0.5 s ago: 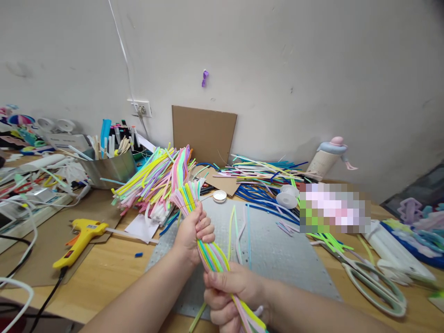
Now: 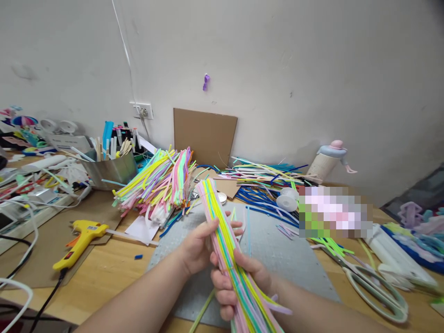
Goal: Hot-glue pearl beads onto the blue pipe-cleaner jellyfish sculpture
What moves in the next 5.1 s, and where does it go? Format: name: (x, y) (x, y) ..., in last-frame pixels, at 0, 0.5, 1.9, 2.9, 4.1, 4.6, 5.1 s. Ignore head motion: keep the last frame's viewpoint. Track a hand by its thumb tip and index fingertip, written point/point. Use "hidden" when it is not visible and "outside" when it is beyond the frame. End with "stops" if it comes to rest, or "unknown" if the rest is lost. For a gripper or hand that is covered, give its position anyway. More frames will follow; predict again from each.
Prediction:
bundle of pastel yellow, green and lilac pipe cleaners: (231, 259) (219, 257) (153, 163) (155, 167) hidden hidden (143, 178)
thick bundle of mostly pink and peach pipe cleaners: (178, 181) (178, 181) (178, 181) (178, 181) (163, 177) (162, 178) (174, 181)
left hand: (217, 215)/(229, 213) (224, 217)/(217, 215) (167, 152)/(164, 152) (169, 158)/(162, 153) (169, 164)/(167, 164) (171, 166)/(169, 163) (179, 163)/(177, 160)
right hand: (235, 254)/(214, 263) (221, 291)/(207, 273) (223, 251)/(224, 250) (223, 252)/(223, 251) (229, 252)/(227, 252) (228, 254)/(225, 254) (232, 236)/(227, 235)

